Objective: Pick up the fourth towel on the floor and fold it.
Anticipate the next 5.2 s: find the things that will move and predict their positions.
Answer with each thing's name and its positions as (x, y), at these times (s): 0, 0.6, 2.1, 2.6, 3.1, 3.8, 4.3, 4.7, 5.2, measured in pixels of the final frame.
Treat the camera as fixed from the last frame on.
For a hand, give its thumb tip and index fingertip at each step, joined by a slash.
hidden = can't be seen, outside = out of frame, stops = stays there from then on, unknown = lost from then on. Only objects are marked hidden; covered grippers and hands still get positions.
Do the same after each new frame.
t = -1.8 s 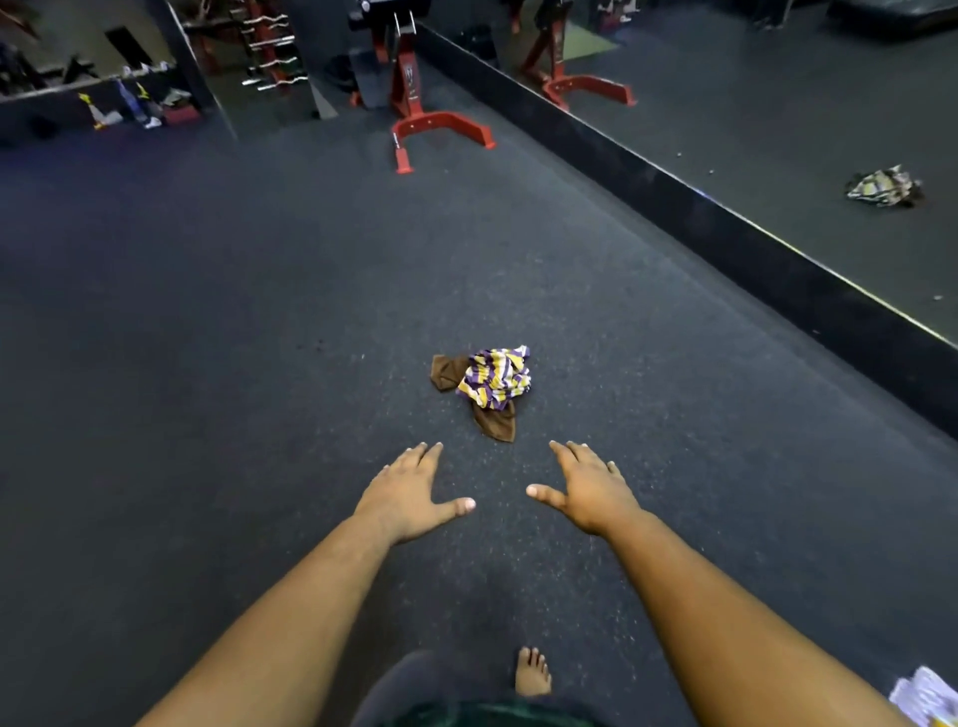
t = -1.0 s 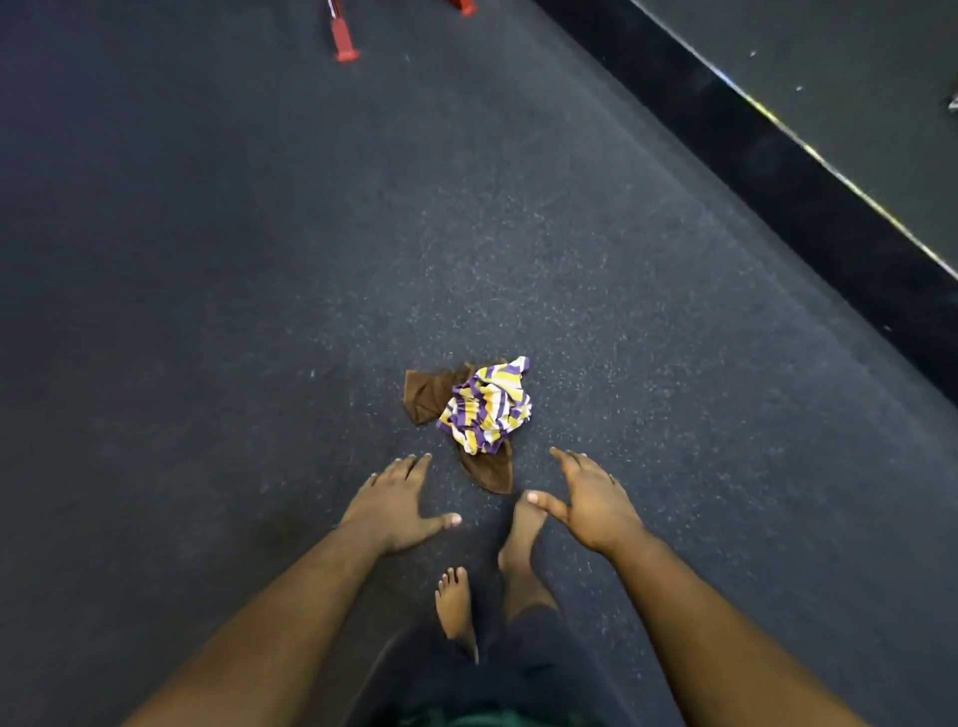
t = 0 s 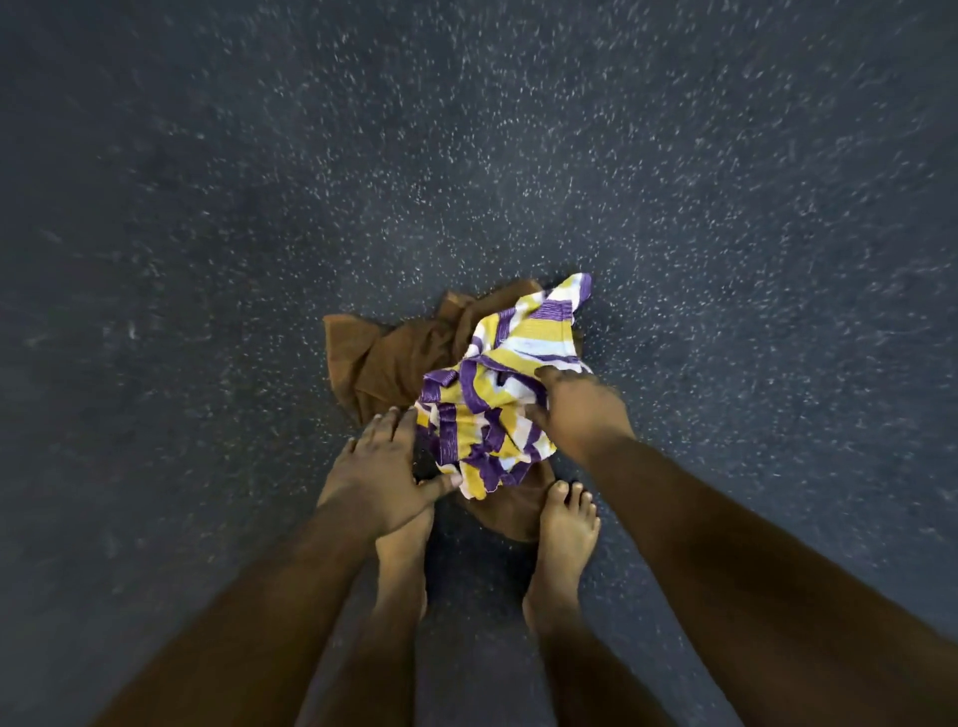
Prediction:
purple, yellow and white striped towel: (494, 393) (508, 447) hidden hidden outside outside outside outside outside
left hand: (460, 468)/(409, 395) (464, 627)/(404, 457) unknown
right hand: (525, 400)/(545, 382) (634, 593)/(631, 571) unknown

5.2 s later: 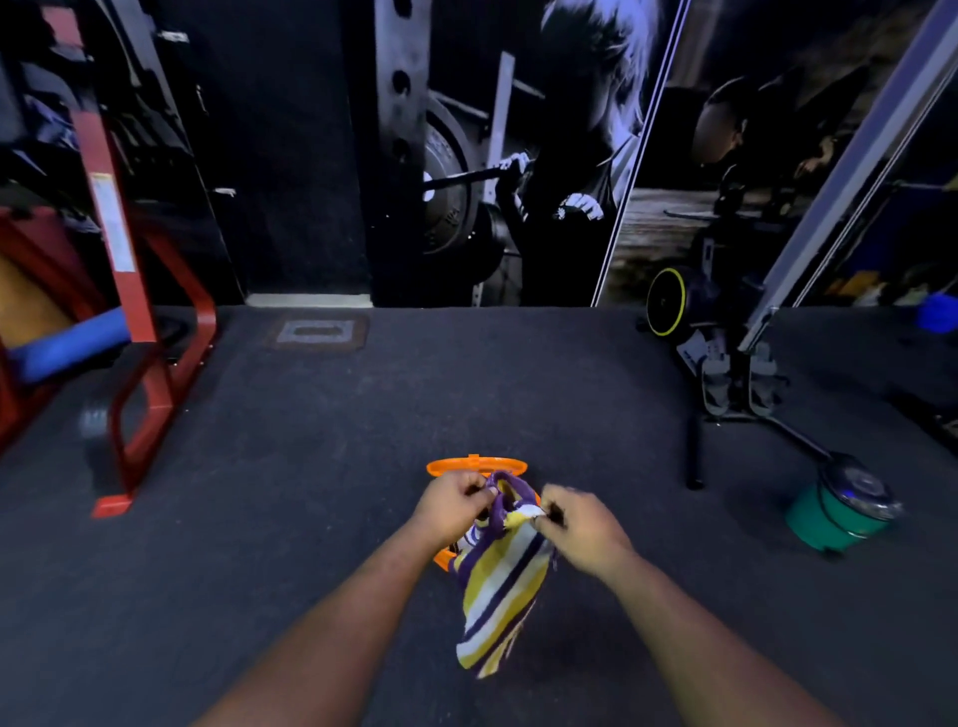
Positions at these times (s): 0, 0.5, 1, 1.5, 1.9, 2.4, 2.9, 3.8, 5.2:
purple, yellow and white striped towel: (500, 573) (481, 551) (504, 509) (537, 540) (560, 541) (541, 522) (501, 528) (536, 519) (527, 534)
left hand: (494, 496)/(490, 510) (508, 421)/(515, 426) (472, 379)/(474, 398) (505, 480)/(489, 440) (485, 442)/(498, 439) (427, 427)/(430, 451) (426, 419)/(431, 452) (436, 467)/(440, 463) (508, 449)/(516, 445)
right hand: (536, 521)/(552, 521) (506, 472)/(515, 468) (522, 461)/(550, 452) (544, 445)/(548, 451) (560, 470)/(591, 469) (610, 453)/(645, 471) (587, 435)/(601, 459) (560, 433)/(577, 449) (537, 444)/(552, 447)

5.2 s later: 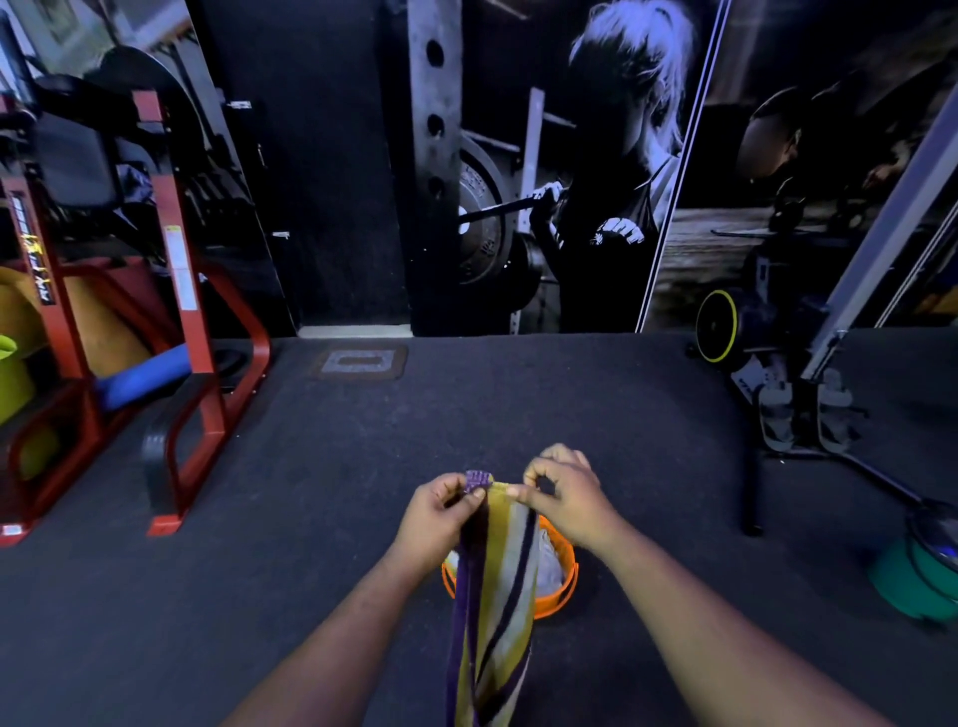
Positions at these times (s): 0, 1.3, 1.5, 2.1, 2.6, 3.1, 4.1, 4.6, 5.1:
purple, yellow and white striped towel: (493, 592) (453, 548) (472, 537) (500, 553) (509, 523) (516, 554) (504, 523) (494, 528) (530, 535)
left hand: (480, 494)/(488, 491) (394, 404)/(405, 404) (370, 420)/(383, 420) (456, 467)/(447, 458) (508, 381)/(524, 371) (525, 519)/(517, 511) (467, 426)/(474, 421) (443, 427)/(447, 421) (452, 472)/(457, 468)
right hand: (508, 491)/(529, 494) (559, 554)/(568, 536) (578, 472)/(592, 477) (550, 494)/(558, 451) (546, 444)/(537, 435) (506, 431)/(514, 430) (548, 470)/(546, 464) (567, 436)/(556, 432) (565, 420)/(557, 416)

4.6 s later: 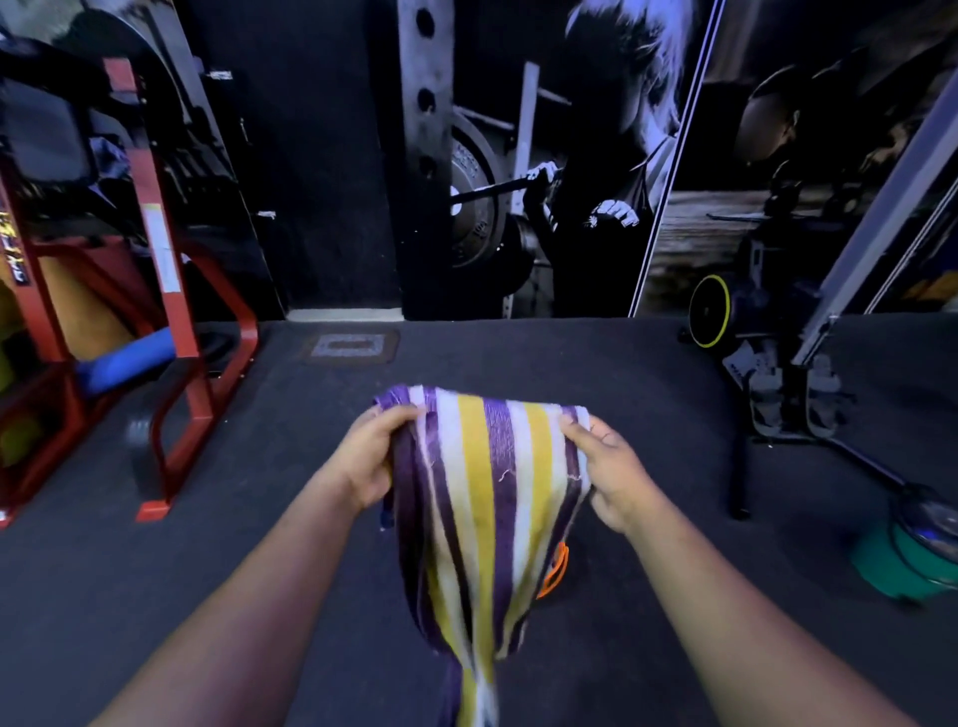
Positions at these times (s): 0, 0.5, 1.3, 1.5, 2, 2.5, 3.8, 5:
purple, yellow and white striped towel: (482, 517) (518, 524) (509, 493) (489, 501) (498, 537) (498, 511) (499, 467) (483, 495)
left hand: (428, 414)/(433, 408) (439, 460)/(444, 456) (424, 397)/(429, 390) (449, 457)/(450, 447) (429, 426)/(418, 447) (436, 442)/(409, 427) (455, 458)/(454, 434) (410, 487)/(413, 451)
right hand: (557, 422)/(545, 419) (555, 407)/(547, 402) (579, 392)/(562, 393) (553, 456)/(547, 449) (564, 437)/(558, 442) (576, 441)/(592, 415) (564, 420)/(555, 415) (550, 434)/(544, 400)

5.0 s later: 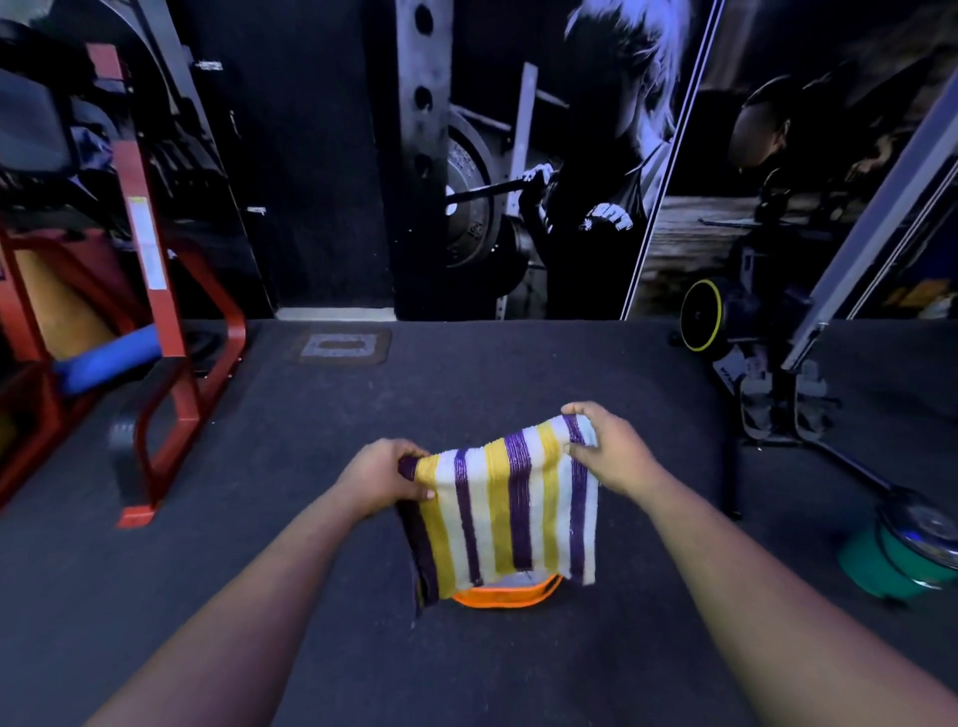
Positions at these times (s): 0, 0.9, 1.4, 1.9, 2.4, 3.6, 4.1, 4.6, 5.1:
purple, yellow and white striped towel: (501, 510) (466, 473) (475, 440) (516, 419) (513, 419) (500, 503) (497, 547) stops
left hand: (427, 501)/(429, 463) (390, 448)/(393, 391) (395, 368)/(400, 365) (465, 407)/(458, 406) (458, 387)/(471, 376) unknown
right hand: (570, 447)/(564, 412) (544, 436)/(546, 405) (567, 379)/(578, 383) (574, 383)/(570, 382) (572, 432)/(556, 398) (534, 504)/(526, 488) (512, 557)/(519, 547) (498, 558)/(508, 537) (498, 554)/(508, 537)

